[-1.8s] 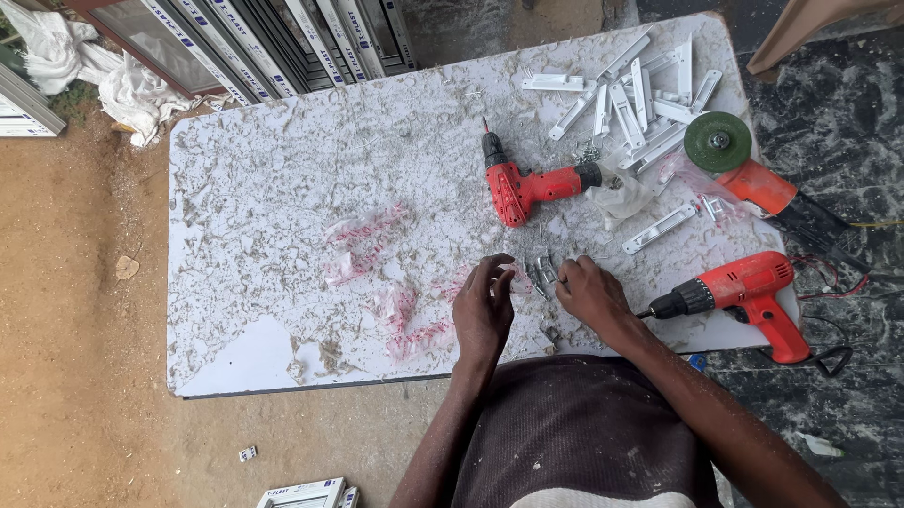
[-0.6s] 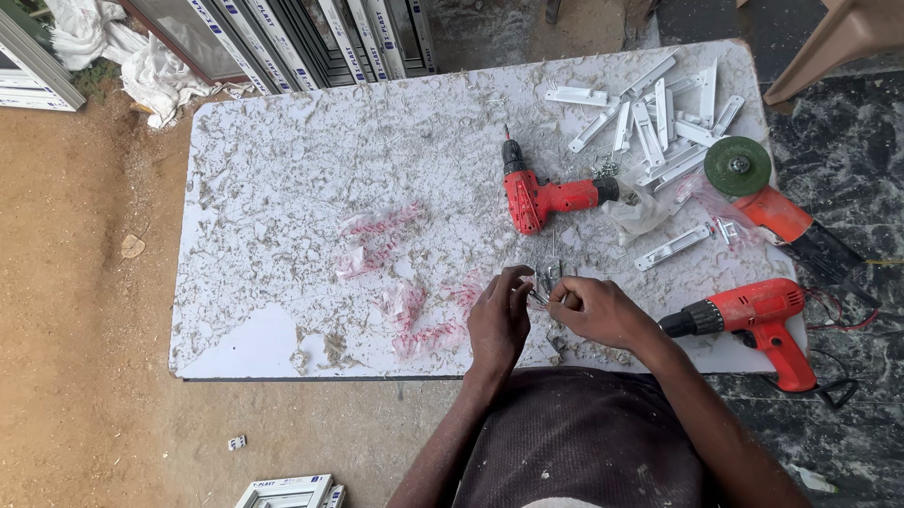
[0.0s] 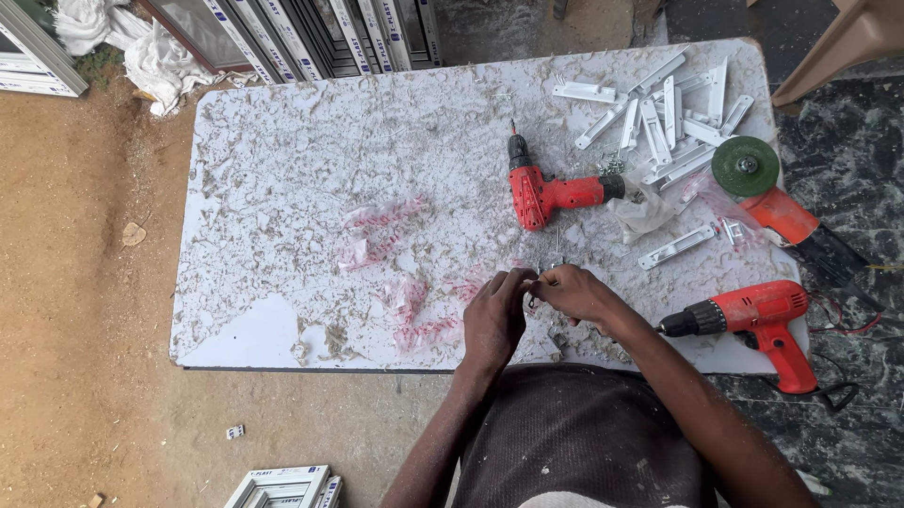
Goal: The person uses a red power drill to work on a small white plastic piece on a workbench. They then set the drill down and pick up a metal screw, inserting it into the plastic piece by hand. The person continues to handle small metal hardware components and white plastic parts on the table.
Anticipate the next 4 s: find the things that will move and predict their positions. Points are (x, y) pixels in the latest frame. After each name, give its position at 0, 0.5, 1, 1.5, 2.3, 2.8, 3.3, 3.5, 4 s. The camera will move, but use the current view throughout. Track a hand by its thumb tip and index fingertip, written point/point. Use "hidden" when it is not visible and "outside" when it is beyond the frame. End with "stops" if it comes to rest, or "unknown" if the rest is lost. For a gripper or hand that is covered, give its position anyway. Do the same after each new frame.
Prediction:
small clear plastic bag with red print: (525, 282) (513, 287) (509, 289) (518, 286) (521, 292) (524, 301) (514, 288) stops
small metal hardware pieces: (534, 291) (539, 282) (544, 272) (553, 276) hidden hidden (547, 271) (537, 276) (535, 286)
left hand: (523, 284)/(526, 273) (513, 281)/(513, 264) (500, 280)/(500, 264) (508, 278)/(509, 261) (516, 287)/(519, 272) (521, 288)/(516, 280) (515, 286)/(510, 274) stops
right hand: (526, 287)/(544, 305) (523, 293)/(528, 284) (540, 285)/(541, 258) (553, 295)/(560, 272) (522, 292)/(533, 286) (522, 293)/(538, 288) (521, 275)/(537, 275) (519, 284)/(527, 278) (537, 300)/(545, 282)

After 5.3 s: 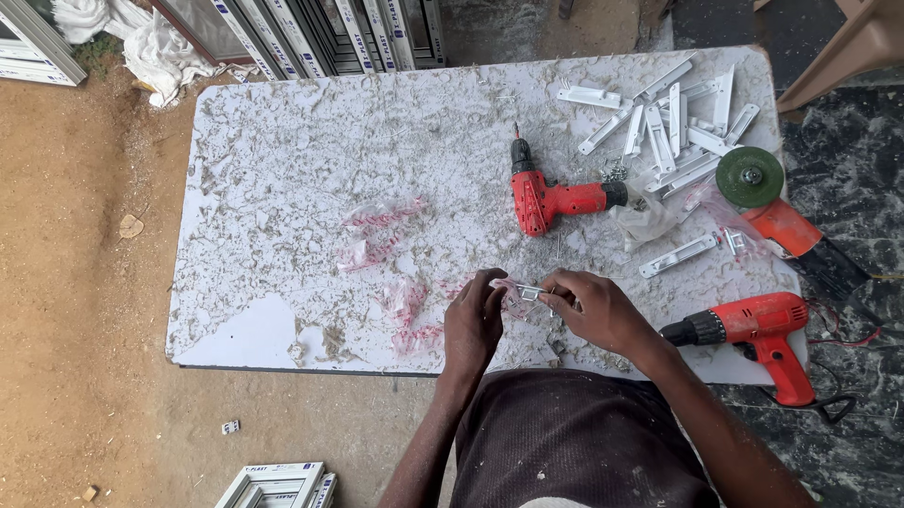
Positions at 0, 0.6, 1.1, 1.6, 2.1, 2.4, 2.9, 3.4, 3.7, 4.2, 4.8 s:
small metal hardware pieces: (530, 292) (561, 272) (569, 294) (555, 286) (561, 288) (538, 292) (510, 290) (571, 269) (613, 309) (597, 325) (599, 323)
left hand: (502, 288)/(501, 275) (499, 287)/(497, 269) (502, 290)/(500, 272) (504, 291)/(502, 271) (503, 290)/(502, 269) (504, 291)/(501, 272) (493, 289)/(485, 268) (490, 287)/(483, 266) (490, 286)/(485, 264) (488, 293)/(485, 273) (485, 291)/(483, 271)
right hand: (545, 303)/(550, 293) (548, 292)/(550, 276) (565, 317)/(573, 305) (559, 299)/(568, 280) (554, 302)/(555, 277) (521, 300)/(542, 283) (509, 301)/(519, 293) (551, 277)/(553, 254) (604, 323)/(606, 292) (601, 334)/(603, 309) (598, 339)/(599, 311)

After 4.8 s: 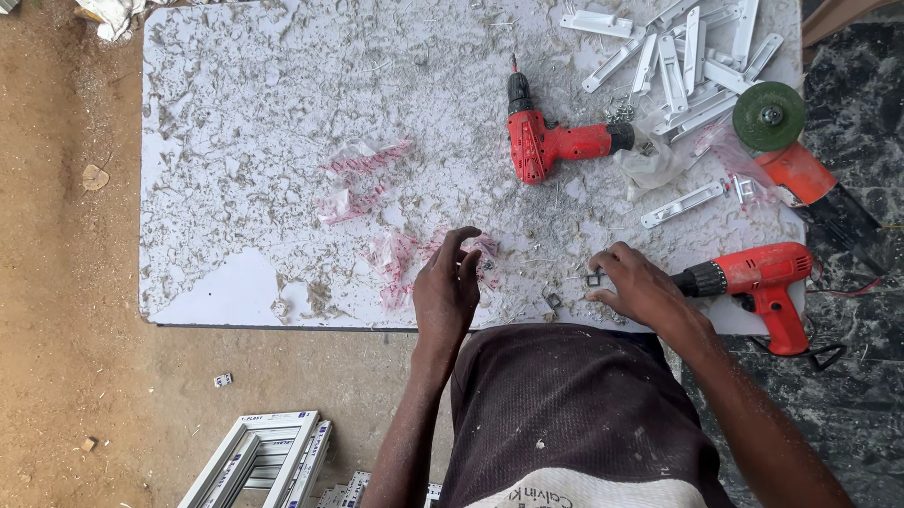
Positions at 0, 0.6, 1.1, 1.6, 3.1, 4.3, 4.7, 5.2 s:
small clear plastic bag with red print: (483, 255) (489, 256) (487, 256) (487, 256) (491, 262) (476, 262) (505, 277) (499, 282)
small metal hardware pieces: (593, 279) (557, 300) (551, 291) (505, 261) (501, 267) hidden hidden hidden
left hand: (475, 253)/(473, 231) (481, 249)/(479, 228) (481, 247)/(479, 224) (479, 246)/(477, 223) (476, 249)/(472, 228) (461, 247)/(458, 232) (500, 291)/(500, 260) (488, 302)/(502, 288)
right hand: (591, 296)/(593, 267) (563, 315)/(551, 283) (556, 302)/(553, 283) (495, 269)/(504, 250) (487, 252)/(512, 239) (501, 290)/(490, 265) (521, 287)/(517, 272) (533, 303)/(521, 299)

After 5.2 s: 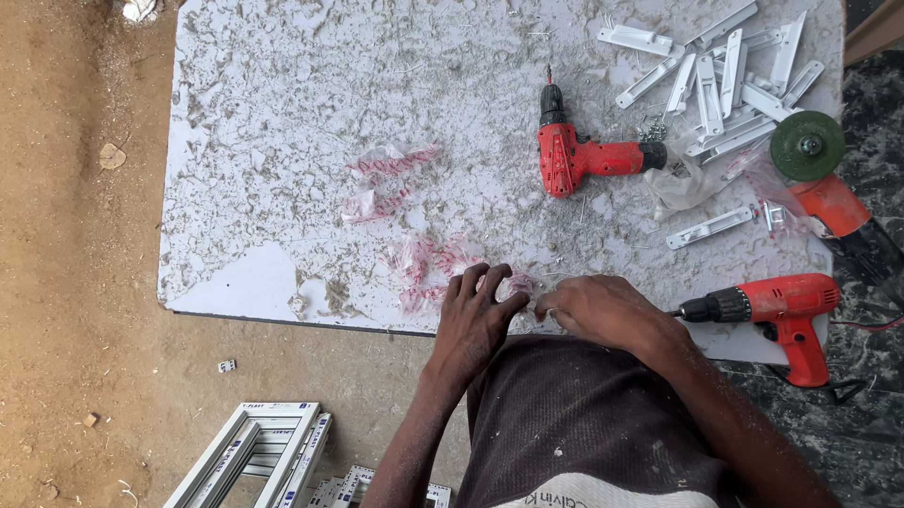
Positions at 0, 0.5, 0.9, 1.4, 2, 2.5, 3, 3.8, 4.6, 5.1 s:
small clear plastic bag with red print: (523, 289) (557, 334) (558, 329) (555, 310) (551, 308) (549, 302) (545, 301) (527, 302) (515, 305) (518, 298)
left hand: (511, 309)/(526, 296) (531, 353)/(549, 333) (537, 347)/(552, 335) (537, 350)/(549, 334) (541, 343)/(542, 329) (543, 343)/(549, 329) (535, 340)/(544, 320) (516, 331)/(522, 311) (502, 312)/(511, 303) (493, 305)/(502, 296)
right hand: (556, 313)/(543, 307) (583, 325)/(564, 309) (613, 342)/(575, 324) (592, 340)/(579, 301) (566, 327)/(567, 323) (549, 305)/(555, 298) (556, 327)/(540, 313) (548, 317)/(533, 302) (526, 303)/(519, 284) (554, 307)/(544, 282)

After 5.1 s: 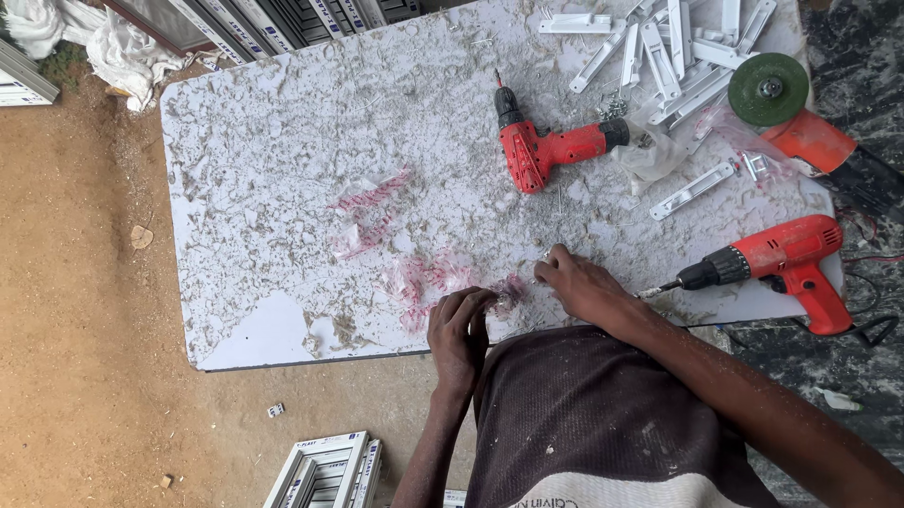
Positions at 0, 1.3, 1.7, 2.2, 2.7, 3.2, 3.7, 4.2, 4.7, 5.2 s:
small clear plastic bag with red print: (506, 294) (509, 286) (531, 263) (526, 247) (565, 237) (611, 234) (635, 258) (598, 250) (584, 255) (585, 262)
long clear plastic bag with red print: (742, 143) (742, 143) (742, 143) (742, 143) (742, 143) (742, 143) (745, 156) (727, 149) (689, 150) (644, 215)
left hand: (483, 305)/(490, 295) (493, 307)/(508, 296) (520, 260)/(528, 250) (519, 251)/(522, 236) (549, 232)/(551, 223) (592, 221)/(586, 221) (630, 271)/(635, 263) (613, 279)/(617, 272) (596, 287)/(605, 278) (580, 300)/(592, 285)
right hand: (553, 295)/(538, 272) (500, 301)/(513, 265) (548, 310)/(553, 220) (546, 295)/(550, 215) (546, 273)/(542, 228) (603, 264)/(600, 233) (742, 192)/(776, 179) (735, 191)/(765, 174) (727, 194)/(739, 187) (705, 232)/(683, 206)

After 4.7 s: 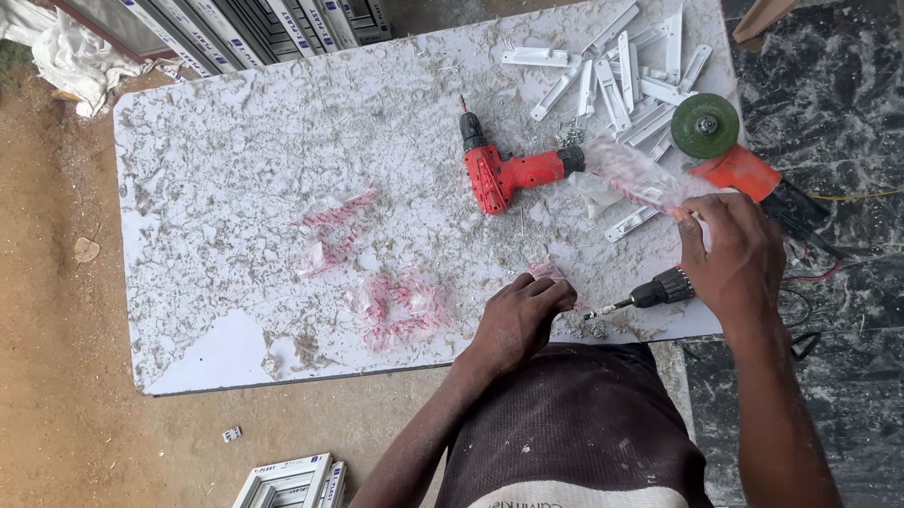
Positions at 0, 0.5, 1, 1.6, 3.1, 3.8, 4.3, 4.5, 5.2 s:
small clear plastic bag with red print: (548, 275) (549, 282) (552, 285) (553, 298) (542, 295) (542, 299) (537, 299) (538, 298) (543, 290)
long clear plastic bag with red print: (643, 176) (602, 237) (682, 223) stops
small metal latch hook: (701, 189) (701, 189) (701, 189) (559, 250) (564, 266) (546, 300) (542, 309) (537, 305) (546, 303)
left hand: (560, 307)/(568, 298) (544, 319)/(556, 304) (541, 332)/(552, 317) (538, 318)/(547, 309) (528, 322)/(536, 312) (527, 329)/(535, 313) (521, 335)/(533, 315) (523, 336)/(535, 315) (530, 325)/(543, 311)
right hand: (678, 218)/(689, 212) (658, 254)/(638, 229) (576, 248)/(580, 217) (566, 252)/(569, 243) (566, 267)/(571, 252) (556, 306)/(550, 296) (548, 321)/(542, 293) (550, 322)/(534, 279) (573, 309)/(551, 284)

